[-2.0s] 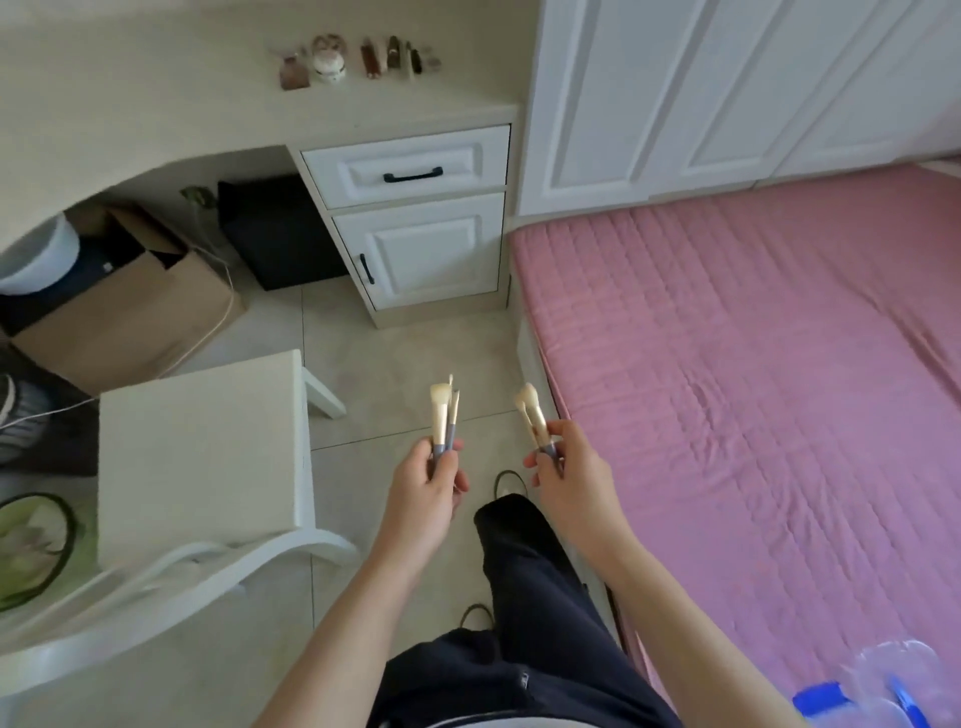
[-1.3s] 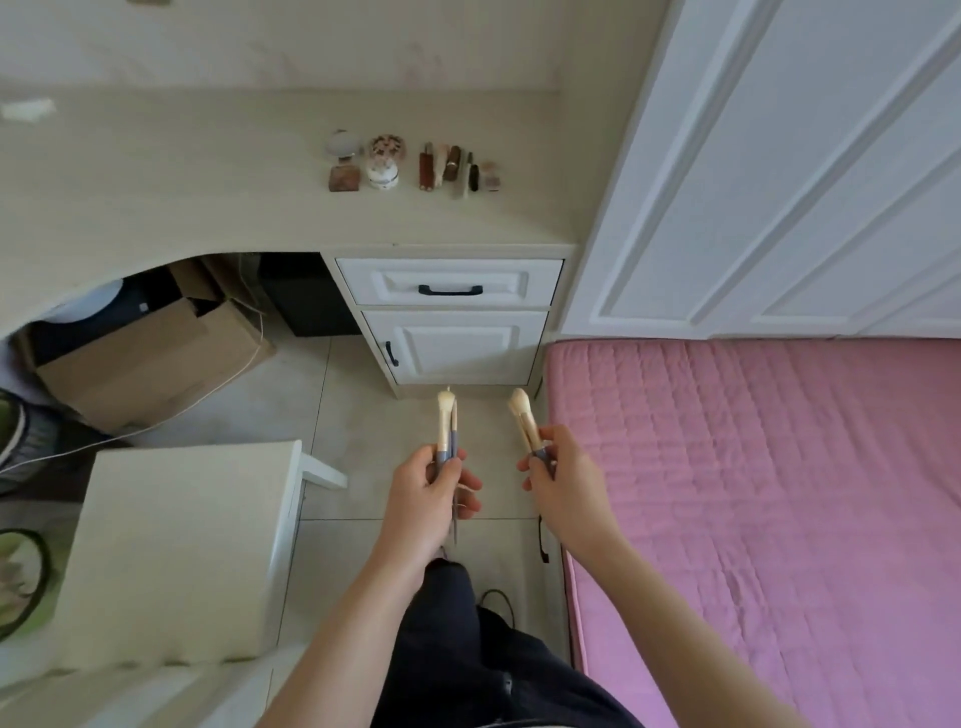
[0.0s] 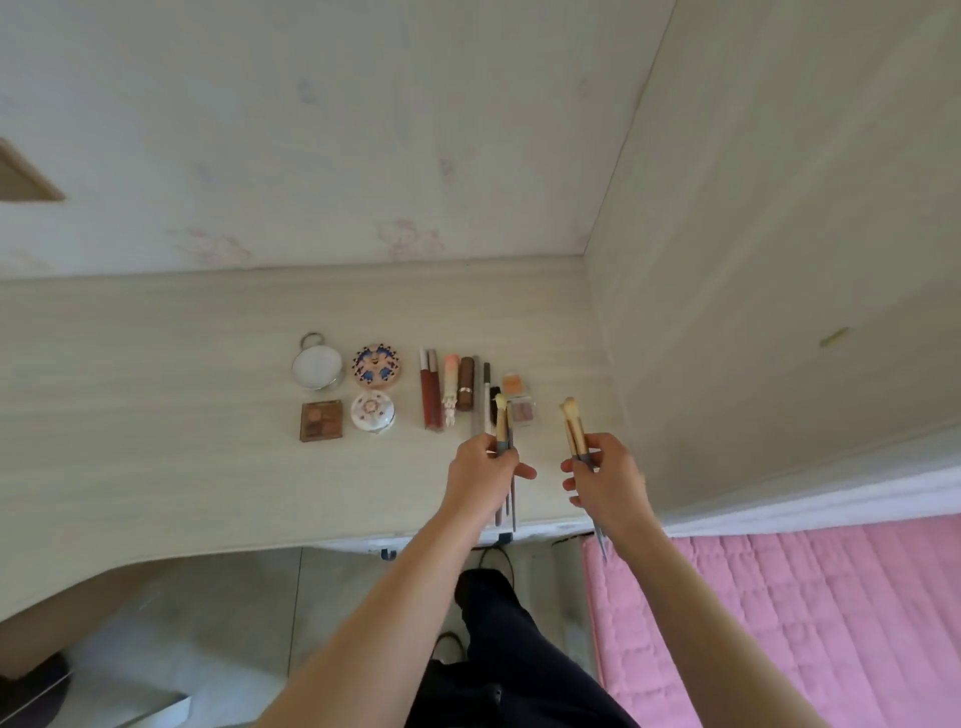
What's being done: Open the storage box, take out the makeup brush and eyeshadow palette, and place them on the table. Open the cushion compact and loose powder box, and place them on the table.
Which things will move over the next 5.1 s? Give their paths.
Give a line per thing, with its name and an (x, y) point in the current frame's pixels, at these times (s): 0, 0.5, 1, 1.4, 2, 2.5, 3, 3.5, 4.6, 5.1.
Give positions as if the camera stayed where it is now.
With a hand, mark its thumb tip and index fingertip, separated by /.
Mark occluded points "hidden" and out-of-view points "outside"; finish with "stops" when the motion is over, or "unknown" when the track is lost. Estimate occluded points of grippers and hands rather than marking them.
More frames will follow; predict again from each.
bunch of gray-handled makeup brushes: (505, 453) (546, 414) (550, 393) (563, 400) (558, 394) stops
bunch of gray-handled makeup brushes: (583, 459) (598, 410) (591, 399) (589, 395) (571, 396) stops
white and silver cushion compact: (317, 366) (317, 366) (317, 366) (317, 366) (317, 366) (317, 366) (317, 366) (317, 366) (287, 356) (153, 363)
left hand: (509, 450)/(514, 451) (549, 410)/(554, 411) (556, 401)/(556, 399) (564, 388)/(564, 395) (537, 383)/(541, 378) (413, 374)/(424, 370) (278, 388)/(289, 382) (297, 366)/(298, 351) (283, 353)/(270, 346) (122, 353)/(151, 348)
right hand: (585, 462)/(576, 442) (591, 404)/(587, 392) (582, 392)/(576, 390) (582, 392)/(571, 391) (585, 384)/(579, 386) (495, 371)/(494, 359) (369, 376)/(376, 362) (316, 374)/(348, 347) (290, 334)/(287, 326) (164, 344)/(164, 323)

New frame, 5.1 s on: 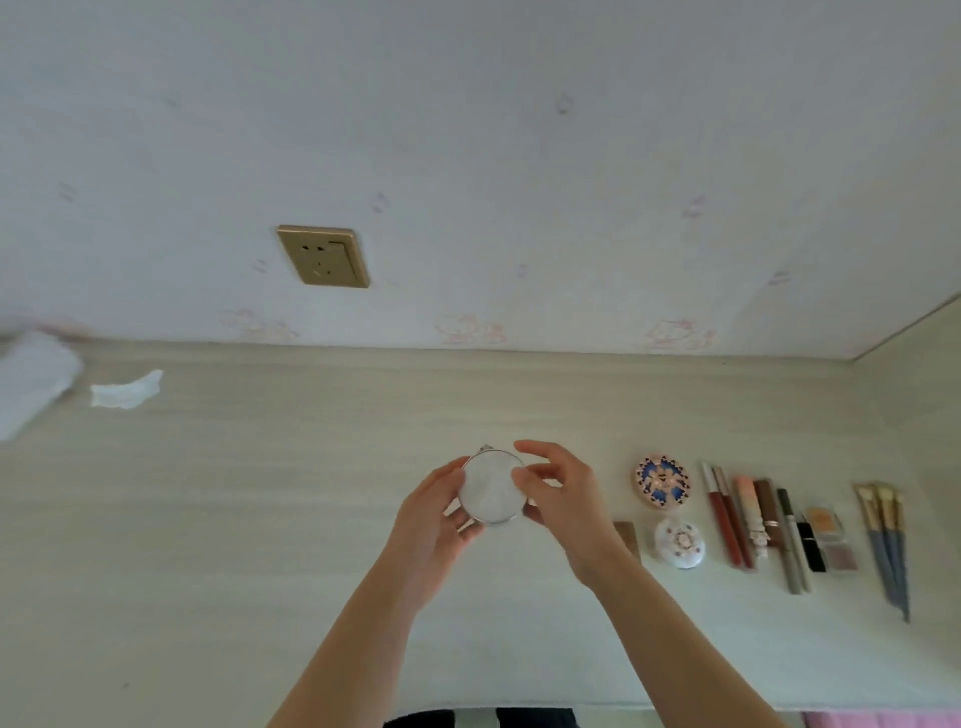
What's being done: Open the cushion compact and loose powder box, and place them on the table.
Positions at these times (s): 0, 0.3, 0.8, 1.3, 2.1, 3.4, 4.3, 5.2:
white and silver cushion compact: (493, 486) (408, 494) (373, 490) (378, 470) (376, 559) (362, 550) (354, 549) (344, 595)
left hand: (469, 476)/(481, 466) (390, 482)/(415, 478) (363, 490)/(385, 475) (390, 494)/(386, 450) (384, 582)/(381, 517) (374, 555)/(380, 517) (374, 559)/(372, 500) (317, 535)/(325, 535)
right hand: (516, 471)/(515, 445) (445, 490)/(438, 474) (378, 497)/(380, 465) (374, 482)/(378, 446) (376, 577)/(365, 513) (371, 552)/(363, 516) (376, 508)/(354, 495) (365, 547)/(345, 532)

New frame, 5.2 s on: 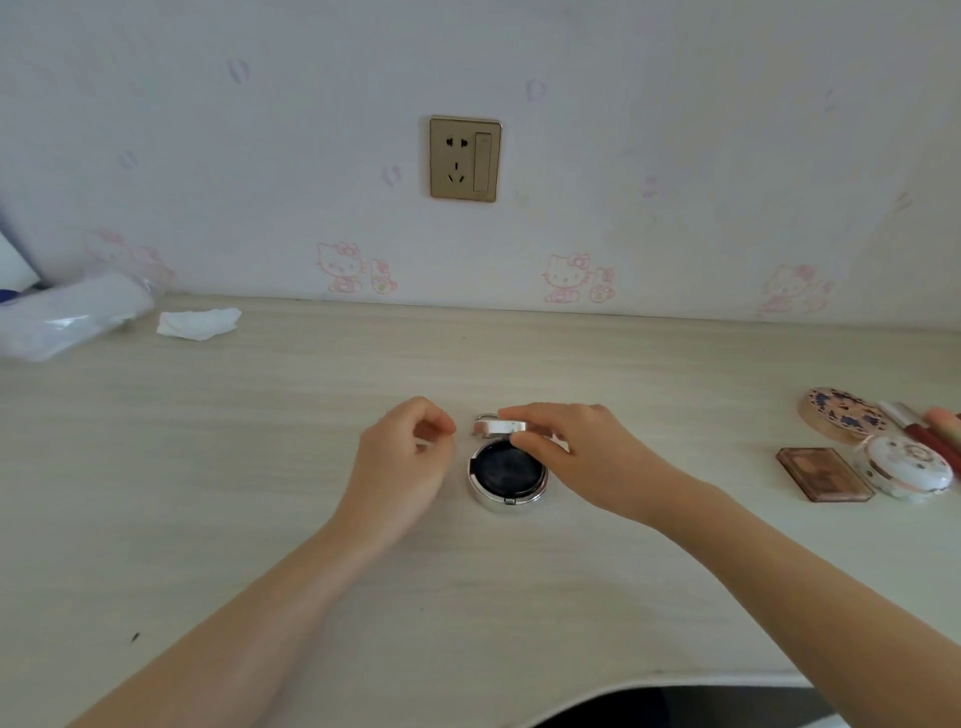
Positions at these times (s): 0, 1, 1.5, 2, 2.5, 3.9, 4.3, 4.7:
white and silver cushion compact: (508, 467) (503, 458) (501, 446) (476, 373) (465, 344) stops
left hand: (441, 433)/(455, 429) (504, 505)/(488, 446) (492, 472)/(488, 424) (466, 397)/(470, 361) (456, 366)/(459, 337) (767, 443)/(764, 435) (808, 412)/(782, 384) (884, 434)/(812, 419)
right hand: (519, 428)/(488, 415) (533, 437)/(542, 383) (500, 469)/(532, 397) (475, 389)/(497, 340) (466, 360)/(488, 317) (880, 443)/(869, 415) (879, 401)/(896, 420) (852, 404)/(864, 420)

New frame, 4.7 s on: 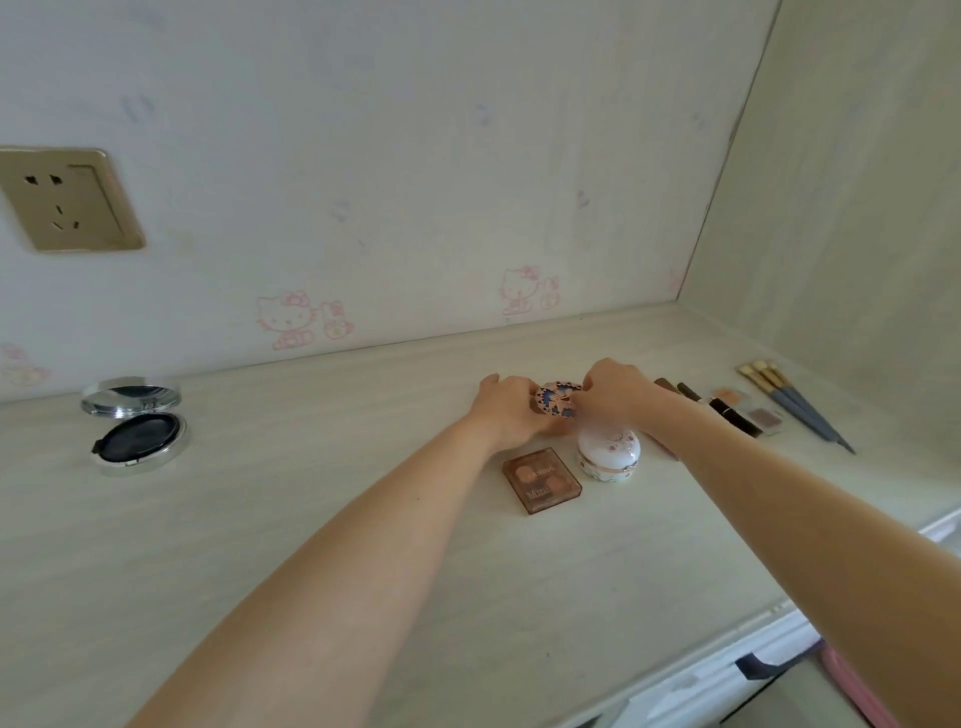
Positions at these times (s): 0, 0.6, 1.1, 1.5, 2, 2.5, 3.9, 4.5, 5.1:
rose-gold compact with blue pattern: (556, 401) (534, 370) (388, 418) (245, 497) (181, 565) (190, 566) (218, 554) stops
left hand: (590, 420)/(547, 416) (530, 418)/(511, 348) (385, 477)/(381, 399) (248, 564)/(235, 461) (188, 636)/(179, 517) (192, 649)/(175, 522) (208, 614)/(209, 575) (184, 620)/(223, 546) (180, 621)/(230, 552)
right hand: (572, 394)/(587, 406) (559, 353)/(558, 347) (432, 407)/(414, 411) (291, 483)/(288, 479) (154, 643)/(155, 525) (168, 627)/(174, 545) (220, 478)/(193, 482) (211, 464)/(190, 476) (209, 470)/(184, 475)

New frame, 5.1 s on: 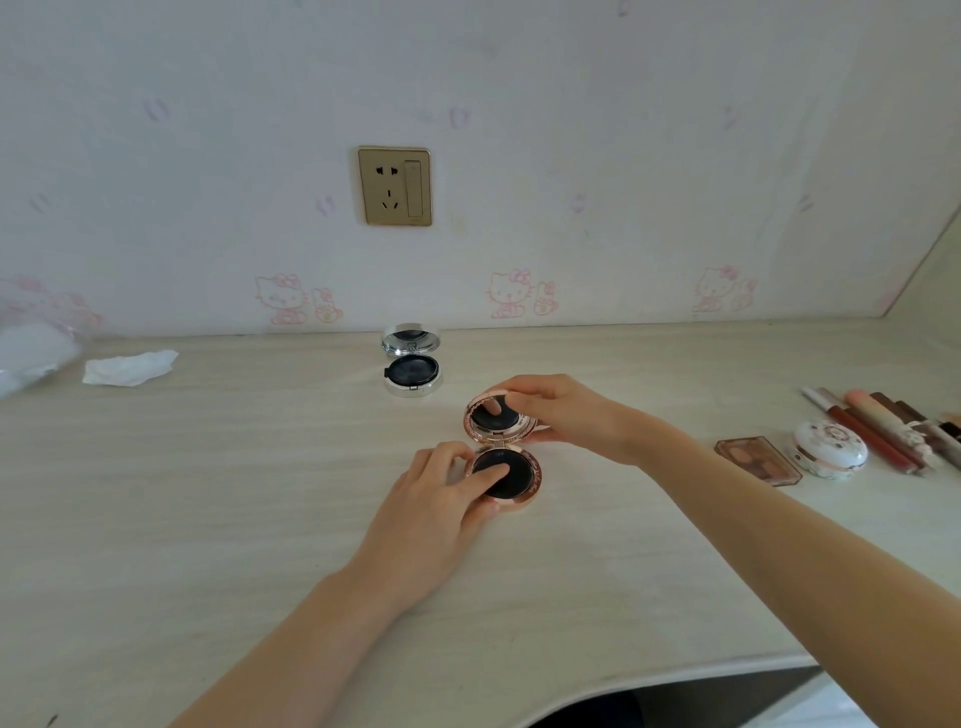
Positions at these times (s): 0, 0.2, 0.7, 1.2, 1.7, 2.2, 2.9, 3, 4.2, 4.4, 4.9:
rose-gold compact with blue pattern: (505, 459) (503, 460) (503, 460) (503, 456) (497, 400) (484, 368) stops
left hand: (494, 499)/(502, 464) (494, 500)/(506, 460) (500, 499)/(497, 441) (499, 486)/(489, 440) (491, 426)/(492, 396) (493, 408)/(485, 365) (495, 409)/(482, 366) (494, 410)/(481, 366) (774, 457)/(771, 422) (804, 456)/(794, 413) (839, 467)/(812, 447)
right hand: (503, 398)/(481, 399) (506, 407)/(482, 405) (524, 397)/(512, 384) (503, 491)/(508, 455) (493, 424)/(494, 406) (487, 393)/(490, 371) (487, 388)/(485, 362) (487, 388)/(487, 362) (840, 448)/(838, 416) (855, 452)/(858, 421) (855, 453)/(849, 422)

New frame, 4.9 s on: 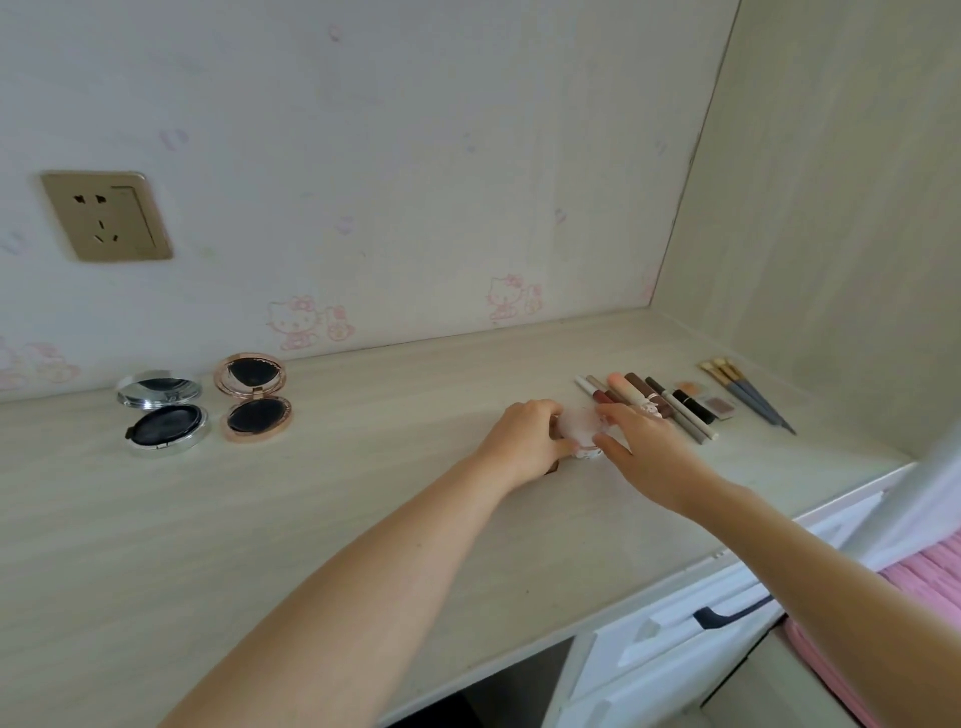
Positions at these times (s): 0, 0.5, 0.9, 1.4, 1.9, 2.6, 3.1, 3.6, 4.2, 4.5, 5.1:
white floral loose powder box: (583, 431) (567, 391) (484, 398) (341, 447) (218, 494) (212, 514) (220, 508) (241, 525) (249, 525) stops
left hand: (586, 448)/(570, 433) (570, 405)/(557, 381) (460, 400)/(456, 393) (304, 440)/(340, 444) (222, 528)/(212, 465) (233, 556)/(225, 481) (245, 556)/(224, 487) (251, 569)/(232, 507) (260, 561)/(244, 517) stops
right hand: (596, 433)/(595, 405) (588, 392)/(581, 363) (516, 404)/(499, 374) (350, 456)/(340, 411) (241, 476)/(219, 470) (180, 539)/(206, 477) (196, 514)/(209, 460) (223, 518)/(225, 474) (222, 490)/(229, 479) (236, 457)/(245, 475) (232, 470)/(222, 466)

